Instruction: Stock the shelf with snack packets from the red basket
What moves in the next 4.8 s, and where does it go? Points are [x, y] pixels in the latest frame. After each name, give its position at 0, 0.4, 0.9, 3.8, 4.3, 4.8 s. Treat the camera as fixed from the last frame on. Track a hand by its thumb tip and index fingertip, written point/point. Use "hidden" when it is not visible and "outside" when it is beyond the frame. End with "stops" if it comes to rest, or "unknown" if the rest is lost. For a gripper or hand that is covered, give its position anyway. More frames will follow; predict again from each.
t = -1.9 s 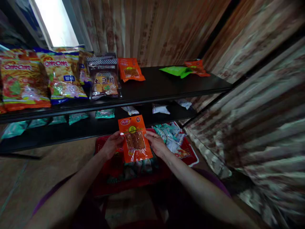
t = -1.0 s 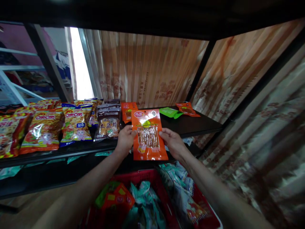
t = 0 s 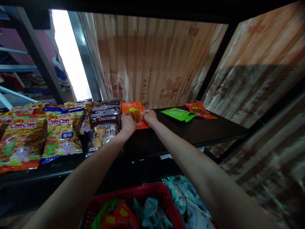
orange snack packet: [121, 218] [121, 218] [121, 218] [138, 216] [141, 214] [133, 208]
left hand: [131, 121]/[130, 119] [132, 127]/[131, 124] [132, 128]/[129, 122] [123, 204]/[125, 203] [128, 219]/[129, 212] [122, 209]/[123, 203]
right hand: [142, 114]/[140, 114] [142, 119]/[142, 120] [142, 120]/[143, 119] [149, 199]/[147, 202] [152, 197]/[149, 198] [148, 223]/[145, 208]

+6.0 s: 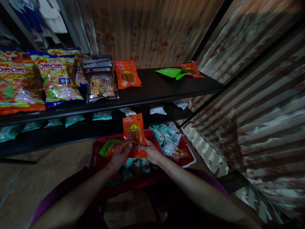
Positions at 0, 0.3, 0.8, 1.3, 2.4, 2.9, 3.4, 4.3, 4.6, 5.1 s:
orange snack packet: [134, 135] [132, 139] [129, 142] [128, 141] [131, 142] [133, 138] [131, 134] [129, 130] [128, 130] [131, 133]
left hand: [132, 143]/[134, 142] [121, 132]/[120, 132] [116, 130]/[116, 132] [115, 131]/[114, 132] [122, 136]/[122, 138] [126, 142]/[125, 142] unknown
right hand: [135, 147]/[134, 139] [139, 147]/[137, 144] [138, 145]/[135, 142] [137, 144]/[134, 142] [142, 133]/[142, 135] [143, 131]/[144, 133] [142, 132]/[143, 132] [140, 145]/[138, 139] [139, 145]/[138, 139] [142, 136]/[141, 134]

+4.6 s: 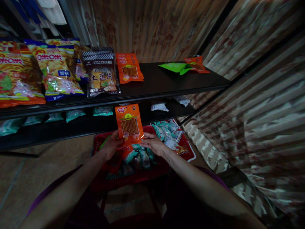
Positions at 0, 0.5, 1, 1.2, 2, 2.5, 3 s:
orange snack packet: [130, 125] [132, 129] [136, 133] [136, 134] [134, 138] [135, 137] [137, 137]
left hand: [125, 142]/[124, 130] [128, 145]/[127, 135] [132, 150]/[132, 143] [132, 149]/[132, 144] [125, 134]/[125, 135] [126, 133]/[126, 134] [129, 135]/[129, 133]
right hand: [140, 141]/[139, 135] [143, 132]/[143, 130] [145, 129]/[145, 129] [145, 128]/[145, 129] [142, 131]/[142, 131] [143, 130]/[143, 130] [146, 136]/[146, 134]

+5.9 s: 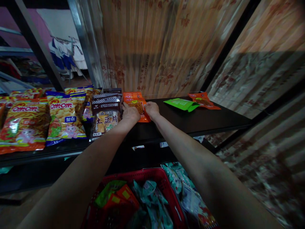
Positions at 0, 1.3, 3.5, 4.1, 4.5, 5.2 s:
orange snack packet: [122, 200] [122, 200] [116, 222] [121, 223] [115, 226] [121, 216]
left hand: [135, 113]/[130, 109] [138, 117]/[134, 110] [110, 201]/[114, 193] [108, 199]/[112, 194] [104, 201]/[109, 203] [112, 183]/[114, 182]

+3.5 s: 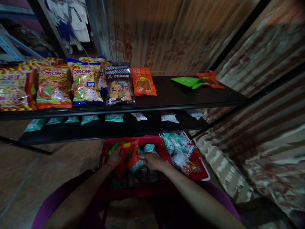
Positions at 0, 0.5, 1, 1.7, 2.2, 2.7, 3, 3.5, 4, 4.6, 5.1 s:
orange snack packet: [128, 158] [132, 156] [128, 159] [134, 150] [138, 149] [144, 148] [147, 145] [139, 144] [140, 141] [142, 139] [143, 139]
left hand: [122, 151]/[124, 148] [121, 148]/[123, 146] [117, 151]/[120, 152] [124, 138]/[125, 139] [128, 136]/[127, 138] [133, 138]/[131, 138] [136, 142]/[135, 143] [132, 142]/[131, 141] [131, 140]/[130, 139] [135, 147]/[135, 144] [136, 148]/[137, 141]
right hand: [143, 162]/[140, 160] [139, 153]/[138, 151] [134, 157]/[133, 154] [142, 142]/[141, 144] [146, 140]/[144, 142] [151, 139]/[148, 140] [153, 137]/[151, 138] [149, 138]/[148, 140] [148, 142]/[148, 140] [150, 141]/[150, 139] [151, 140]/[151, 138]

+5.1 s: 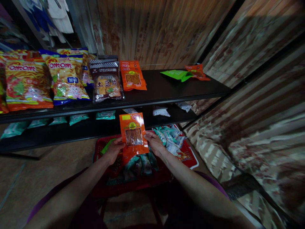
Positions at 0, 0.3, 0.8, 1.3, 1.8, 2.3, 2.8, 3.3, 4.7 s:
orange snack packet: [134, 135] [133, 132] [137, 135] [134, 137] [131, 141] [129, 142] [130, 141] [131, 142] [130, 132]
left hand: [129, 144]/[129, 137] [129, 144]/[131, 138] [138, 153]/[141, 147] [119, 142]/[120, 138] [121, 136]/[121, 135] [119, 134]/[117, 133] [121, 135]/[119, 135] [123, 138]/[122, 138] [125, 145]/[124, 137]
right hand: [143, 135]/[143, 133] [139, 141]/[139, 134] [138, 143]/[136, 141] [140, 144]/[137, 141] [138, 147]/[135, 144] [138, 143]/[135, 140] [138, 142]/[135, 139] [140, 137]/[140, 138] [140, 141]/[138, 134]

